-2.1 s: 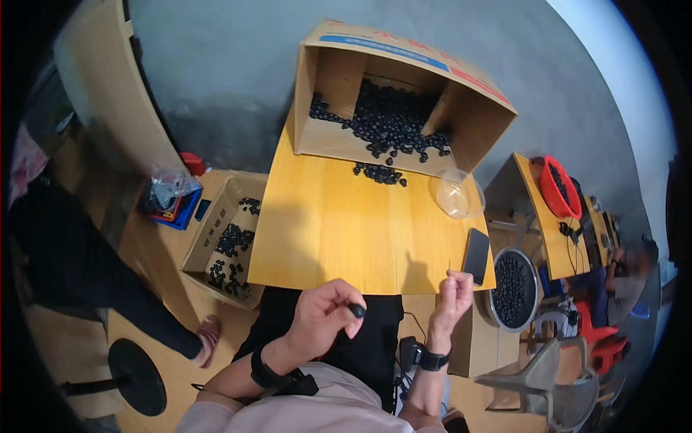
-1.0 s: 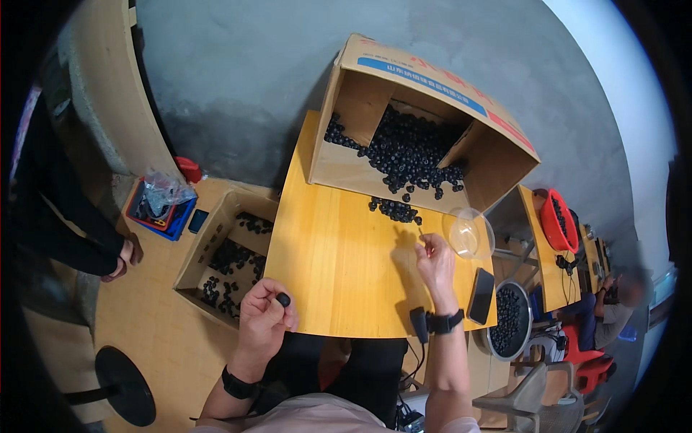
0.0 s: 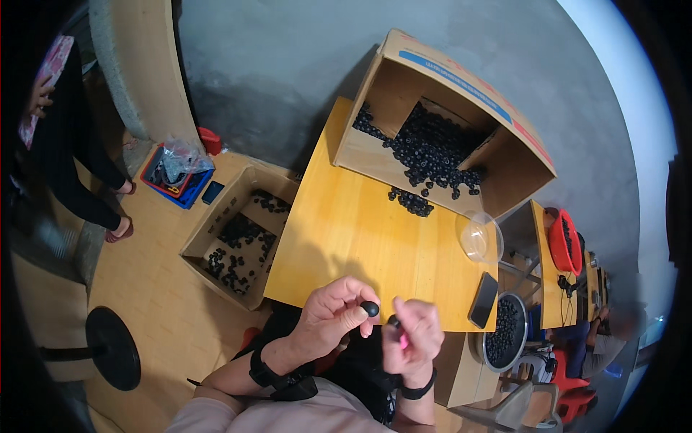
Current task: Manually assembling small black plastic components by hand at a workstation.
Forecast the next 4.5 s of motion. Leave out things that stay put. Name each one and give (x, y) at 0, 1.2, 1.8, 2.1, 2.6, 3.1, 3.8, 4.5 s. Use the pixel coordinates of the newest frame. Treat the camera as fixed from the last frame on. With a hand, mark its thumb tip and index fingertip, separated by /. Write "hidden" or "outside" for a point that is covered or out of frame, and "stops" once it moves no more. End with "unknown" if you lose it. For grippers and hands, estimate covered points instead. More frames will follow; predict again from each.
small knife with pink handle: (401, 337) (423, 350) (431, 357) (441, 350) (435, 351) (409, 364) (441, 310) (423, 221)
small black plastic cap: (394, 322) (397, 342) (404, 351) (407, 346) (404, 346) (408, 352) (356, 307) hidden
left hand: (367, 310)/(374, 304) (397, 341)/(399, 337) (401, 349)/(404, 348) (400, 342)/(404, 345) (402, 347)/(402, 343) (403, 352)/(403, 348) (349, 307)/(357, 299) (259, 243)/(267, 236)
right hand: (393, 327)/(395, 301) (396, 347)/(403, 338) (403, 350)/(408, 342) (419, 343)/(428, 332) (425, 348)/(432, 329) (406, 363)/(418, 358) (436, 308)/(445, 300) (422, 227)/(426, 220)

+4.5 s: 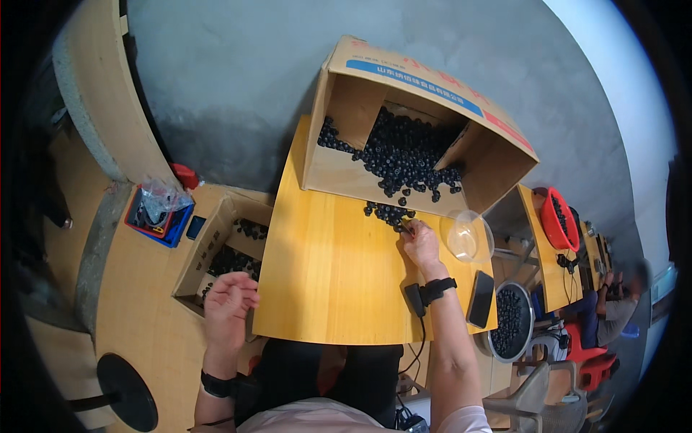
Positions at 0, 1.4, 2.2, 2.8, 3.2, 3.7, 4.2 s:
small knife with pink handle: (404, 228) (410, 371) (403, 388) (400, 390) (431, 324) (394, 243) (396, 297)
small black plastic cap: (408, 228) (385, 371) (391, 376) (390, 380) (379, 379) (223, 282) hidden
small black plastic cap: hidden (401, 263) (401, 263) (401, 263) (401, 263) (389, 240) (383, 296)
left hand: (237, 285)/(243, 276) (386, 377)/(383, 365) (391, 383)/(391, 369) (391, 386)/(389, 376) (380, 382)/(375, 378) (216, 280)/(220, 275) (275, 314)/(281, 302)
right hand: (405, 235)/(408, 227) (384, 378)/(387, 367) (400, 388)/(409, 383) (398, 390)/(405, 386) (434, 332)/(433, 329) (393, 250)/(397, 243) (378, 299)/(385, 290)

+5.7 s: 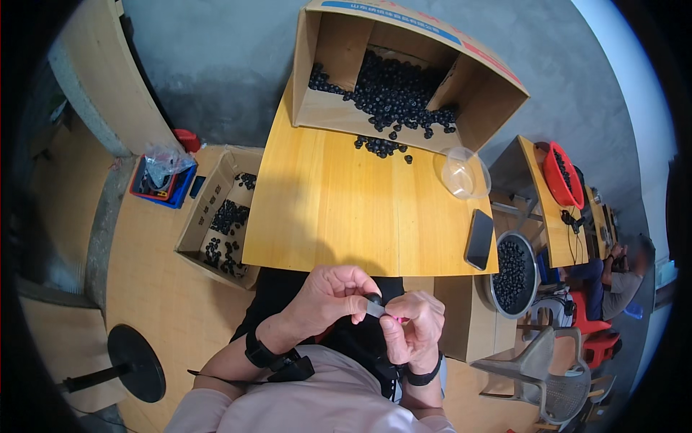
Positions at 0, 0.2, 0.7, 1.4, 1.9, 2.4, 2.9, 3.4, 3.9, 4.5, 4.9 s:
small knife with pink handle: (385, 314) (385, 313) (453, 253) (411, 162) (394, 256) (404, 304) (383, 315) (390, 292) (407, 222) (388, 163) (368, 270)
small black plastic cap: (373, 300) (373, 301) (359, 300) hidden hidden hidden hidden hidden hidden hidden hidden
small black plastic cap: (409, 159) (409, 159) (409, 159) (405, 158) (371, 245) (368, 310) (368, 299) (366, 308) (290, 245) hidden hidden
small black plastic cap: hidden hidden hidden hidden hidden hidden hidden hidden hidden (390, 161) (350, 264)
left hand: (373, 304)/(375, 298) (373, 305)/(375, 299) (360, 306)/(362, 301) (206, 214)/(203, 207) (355, 255)/(362, 245) (371, 313)/(373, 305) (366, 301)/(369, 292) (371, 309)/(368, 303) (293, 255)/(299, 238) (215, 215)/(222, 205) (349, 267)/(351, 255)
right hand: (382, 313)/(394, 311) (382, 314)/(393, 312) (455, 258)/(454, 265) (407, 167)/(414, 160) (364, 260)/(376, 245) (371, 311)/(375, 302) (378, 314)/(390, 308) (391, 291)/(401, 293) (401, 226)/(410, 221) (387, 169)/(391, 162) (352, 271)/(359, 260)

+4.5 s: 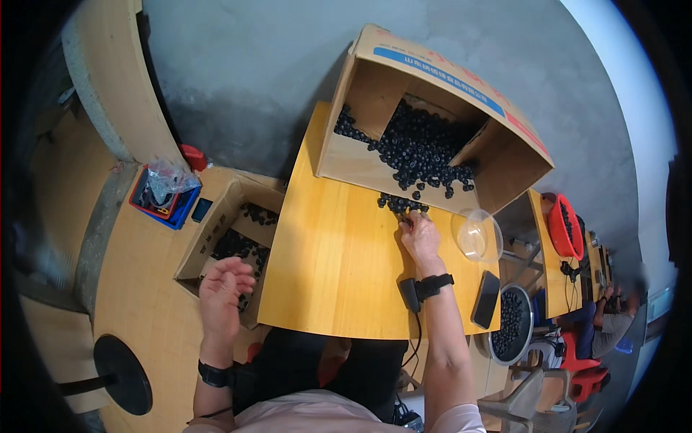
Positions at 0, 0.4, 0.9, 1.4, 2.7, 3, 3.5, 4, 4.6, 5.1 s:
small knife with pink handle: (405, 219) (389, 343) (417, 369) (408, 368) (460, 319) (435, 295) (393, 326) (394, 351) (392, 366) (391, 373)
small black plastic cap: (408, 218) (372, 336) (385, 370) (388, 363) (381, 374) (371, 361) (357, 340) (368, 344) (377, 355) (378, 360)
left hand: (230, 271)/(236, 258) (372, 338)/(374, 327) (383, 373)/(389, 365) (388, 366)/(392, 357) (384, 378)/(386, 371) (364, 362)/(372, 356) (354, 341)/(360, 332) (368, 347)/(370, 337) (371, 357)/(376, 350) (370, 361)/(381, 352)
right hand: (404, 226)/(408, 218) (374, 341)/(382, 334) (388, 372)/(394, 369) (407, 373)/(410, 369) (466, 324)/(459, 330) (432, 304)/(434, 305) (392, 328)/(394, 313) (374, 347)/(387, 346) (390, 366)/(401, 355) (386, 374)/(395, 369)

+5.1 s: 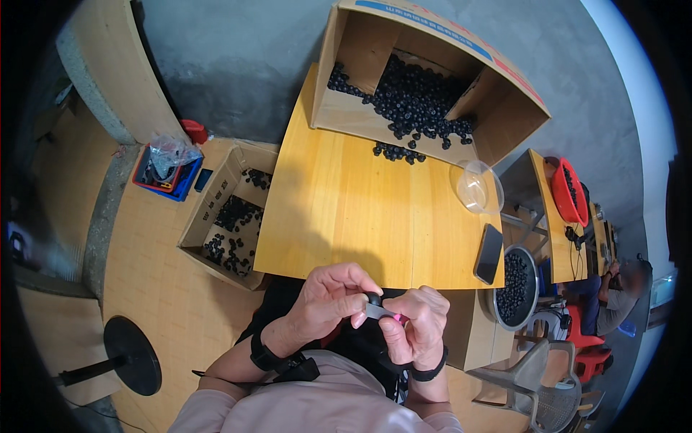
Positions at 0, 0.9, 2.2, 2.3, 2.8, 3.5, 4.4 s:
small knife with pink handle: (386, 314) (388, 317) (418, 264) (401, 283) (400, 269) hidden (416, 314)
small black plastic cap: (372, 299) (375, 304) (363, 307) (364, 306) (289, 260) hidden hidden
left hand: (363, 300)/(376, 291) (369, 301)/(375, 295) (356, 302)/(360, 300) (357, 300)/(362, 299) (282, 260)/(285, 251) (238, 221)/(251, 214) (384, 308)/(390, 299)
right hand: (381, 315)/(390, 309) (386, 317)/(390, 309) (430, 270)/(428, 268) (405, 292)/(407, 283) (384, 260)/(388, 261) (390, 170)/(396, 160) (385, 314)/(395, 299)

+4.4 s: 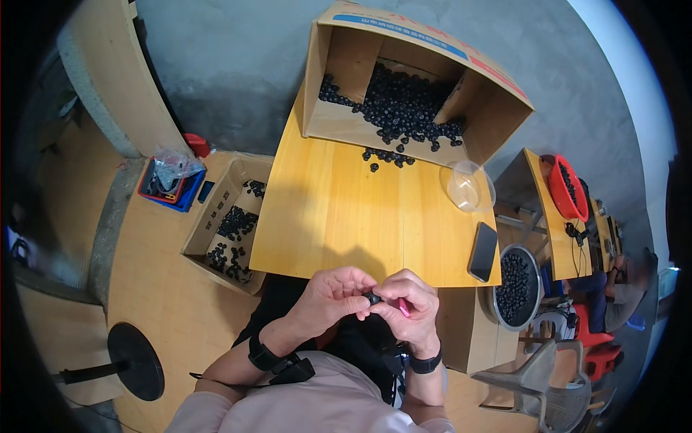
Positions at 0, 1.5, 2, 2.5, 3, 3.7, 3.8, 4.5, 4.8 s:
small knife with pink handle: (400, 305) (388, 326) (389, 325) (429, 274) (394, 265) (373, 178) (375, 191) (405, 303) (414, 306)
small black plastic cap: (373, 298) (378, 313) (378, 313) (372, 317) (277, 258) hidden hidden hidden hidden
small black plastic cap: (374, 167) (374, 167) (374, 167) (374, 167) (374, 167) (375, 169) (364, 180) (374, 296) (376, 295)
left hand: (369, 299)/(375, 291) (375, 317)/(380, 310) (375, 318)/(379, 310) (371, 318)/(369, 316) (273, 260)/(277, 250) (306, 220)/(315, 205) (322, 232)/(329, 218) (370, 300)/(373, 292) (375, 299)/(372, 294)
right hand: (370, 306)/(379, 290) (381, 331)/(391, 323) (383, 330)/(393, 322) (428, 285)/(432, 277) (383, 256)/(384, 258) (375, 184)/(380, 174) (368, 201)/(375, 194) (378, 296)/(382, 297) (413, 307)/(413, 290)

